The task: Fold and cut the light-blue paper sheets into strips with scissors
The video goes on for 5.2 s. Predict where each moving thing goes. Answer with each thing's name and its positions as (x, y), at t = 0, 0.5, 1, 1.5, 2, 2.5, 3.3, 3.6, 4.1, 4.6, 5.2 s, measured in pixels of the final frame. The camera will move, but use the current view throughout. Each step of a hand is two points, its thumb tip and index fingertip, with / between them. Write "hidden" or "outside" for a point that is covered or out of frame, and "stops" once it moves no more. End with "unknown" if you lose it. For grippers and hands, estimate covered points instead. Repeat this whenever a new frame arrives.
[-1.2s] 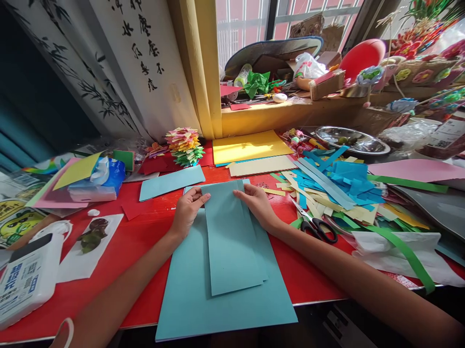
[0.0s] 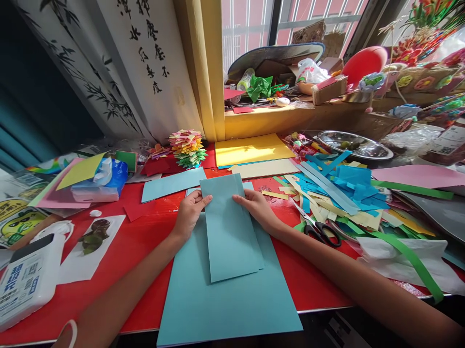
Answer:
folded light-blue paper: (230, 226) (228, 211) (223, 198) (223, 198) (218, 194) (217, 194) (216, 194) (215, 193) (215, 194) (214, 192) (181, 174)
black-handled scissors: (315, 226) (315, 226) (315, 226) (315, 226) (315, 226) (314, 228) (300, 233) (303, 227) (314, 223) (288, 246) (242, 203)
left hand: (213, 195)/(213, 193) (215, 198)/(213, 191) (217, 198)/(215, 191) (217, 198)/(215, 191) (214, 198)/(212, 194) (213, 197)/(211, 193) (211, 196)/(210, 194) (211, 196)/(209, 194) (211, 197)/(210, 193) (209, 196)/(209, 193) (183, 184)/(180, 189)
right hand: (235, 195)/(234, 201) (235, 197)/(233, 198) (233, 199)/(229, 199) (234, 198)/(230, 198) (258, 187)/(262, 190) (322, 234)/(316, 225) (316, 241)/(307, 226) (312, 234)/(304, 221) (313, 227)/(307, 201) (291, 253)/(271, 232) (236, 210)/(232, 205)

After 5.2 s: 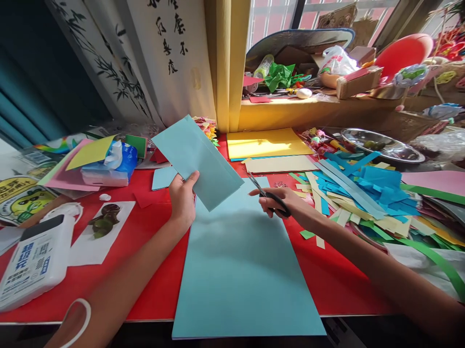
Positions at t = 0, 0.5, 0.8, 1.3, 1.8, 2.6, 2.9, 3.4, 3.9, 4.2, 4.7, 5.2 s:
folded light-blue paper: (198, 162) (202, 159) (201, 159) (203, 160) (202, 159) (201, 158) (205, 160) (210, 164) (212, 164) (213, 165) (216, 166) (219, 168)
black-handled scissors: (267, 197) (266, 209) (264, 210) (264, 210) (263, 210) (260, 209) (260, 210) (261, 209) (263, 209) stops
left hand: (200, 174)/(196, 178) (205, 173)/(201, 171) (205, 174)/(201, 171) (205, 173)/(202, 171) (205, 173)/(201, 171) (205, 173)/(201, 170) (209, 175)/(205, 173) (212, 177)/(208, 176) (214, 178)/(210, 175) (216, 179)/(211, 177) (221, 181)/(213, 181) (221, 182)/(215, 183)
right hand: (259, 205)/(251, 199) (254, 213)/(248, 209) (253, 214)/(247, 210) (254, 214)/(247, 210) (253, 215)/(248, 212) (253, 216)/(248, 212) (252, 217)/(248, 213) (252, 214)/(248, 213) (252, 214)/(251, 217) (253, 215)/(255, 220) (253, 213)/(263, 222) (253, 214)/(265, 223)

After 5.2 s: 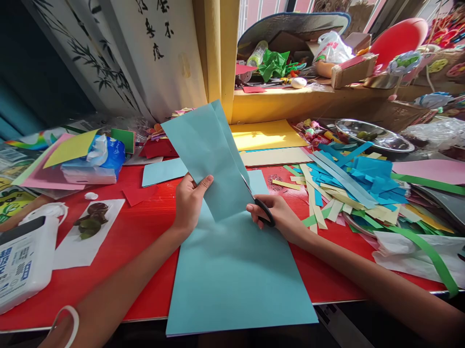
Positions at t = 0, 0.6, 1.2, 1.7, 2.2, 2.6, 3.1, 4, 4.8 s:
folded light-blue paper: (211, 161) (216, 166) (218, 167) (223, 171) (227, 175) (230, 178) (234, 182) (239, 188) (242, 192)
black-handled scissors: (257, 201) (259, 201) (259, 199) (260, 198) (262, 196) (263, 195) (266, 193) (267, 192) (271, 187)
left hand: (213, 176)/(207, 177) (217, 179)/(212, 179) (219, 182)/(214, 180) (222, 183)/(218, 184) (226, 185)/(224, 183) (229, 187)/(225, 186) (233, 190)/(230, 187) (236, 194)/(233, 192) (240, 196)/(238, 192)
right hand: (247, 208)/(259, 216) (246, 206)/(256, 214) (247, 207)/(258, 214) (249, 205)/(262, 211) (251, 203)/(266, 211) (252, 201)/(268, 210) (254, 198)/(270, 208) (254, 196)/(272, 205) (259, 189)/(272, 202)

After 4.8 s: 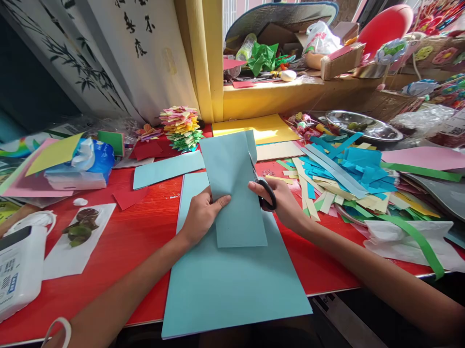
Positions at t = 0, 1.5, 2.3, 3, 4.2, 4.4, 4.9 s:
folded light-blue paper: (233, 189) (228, 214) (229, 210) (237, 213) (238, 213) (239, 215) (243, 221)
black-handled scissors: (261, 183) (273, 177) (258, 197) (259, 195) stops
left hand: (231, 194)/(230, 189) (225, 192)/(222, 193) (224, 189)/(224, 187) (228, 193)/(228, 182) (229, 194)/(231, 187) (230, 196)/(233, 190) (235, 201)/(230, 205)
right hand: (249, 186)/(263, 198) (254, 183)/(259, 166) (242, 201)/(257, 214) (241, 198)/(257, 207) (242, 200)/(262, 207) (242, 199)/(262, 206) (244, 196)/(264, 206)

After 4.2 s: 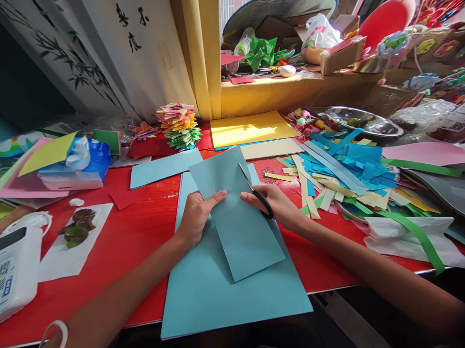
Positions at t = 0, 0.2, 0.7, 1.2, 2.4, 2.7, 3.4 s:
folded light-blue paper: (237, 212) (238, 214) (242, 220) (242, 223) (242, 228) (214, 209) (209, 209)
black-handled scissors: (256, 193) (257, 192) (258, 192) (258, 190) (261, 186) (271, 174) (279, 170)
thin light-blue paper strip: (254, 227) (254, 227) (254, 227) (254, 227) (254, 227) (254, 227) (254, 205)
left hand: (228, 193)/(230, 185) (229, 194)/(232, 188) (233, 200)/(229, 204) (236, 204)/(222, 213) (238, 203)/(237, 203) (211, 185)/(203, 187) (203, 184)/(193, 185)
right hand: (240, 198)/(262, 205) (240, 198)/(261, 204) (242, 194)/(263, 204) (243, 192)/(262, 204) (250, 185)/(260, 201) (258, 176)/(266, 163) (243, 180)/(240, 165)

